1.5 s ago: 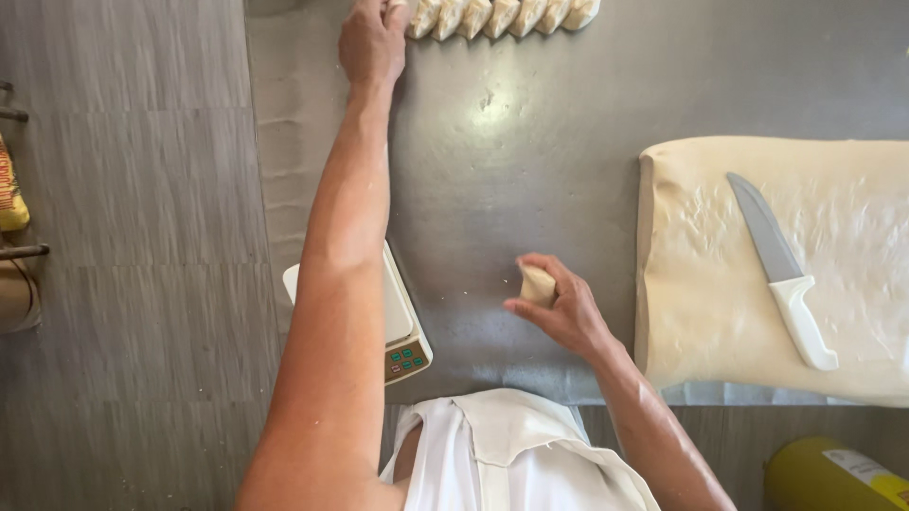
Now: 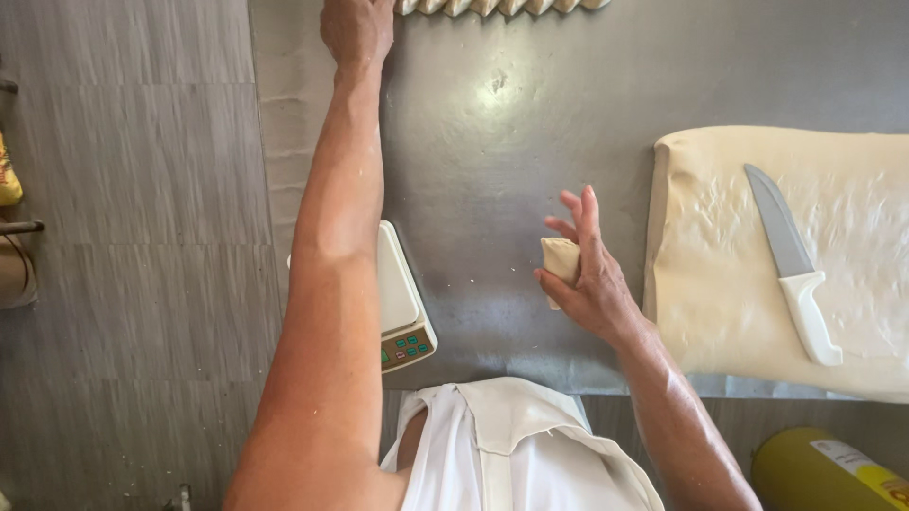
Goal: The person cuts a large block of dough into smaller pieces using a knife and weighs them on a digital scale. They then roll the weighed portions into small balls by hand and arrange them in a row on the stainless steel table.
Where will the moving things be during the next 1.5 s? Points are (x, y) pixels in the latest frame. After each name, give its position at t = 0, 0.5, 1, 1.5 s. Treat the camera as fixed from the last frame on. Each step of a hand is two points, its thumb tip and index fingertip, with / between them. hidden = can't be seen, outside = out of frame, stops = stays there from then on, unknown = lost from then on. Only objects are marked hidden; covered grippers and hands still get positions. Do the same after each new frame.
small shaped dough piece: hidden hidden (378, 89) (350, 16)
lump of dough: (560, 261) (506, 255) (501, 284) (545, 252)
left hand: outside (508, 261)/(508, 242) (381, 52)/(367, 43) (384, 51)/(376, 40)
right hand: (542, 275)/(594, 193) (494, 265)/(497, 237) (479, 306)/(475, 276) (528, 272)/(552, 184)

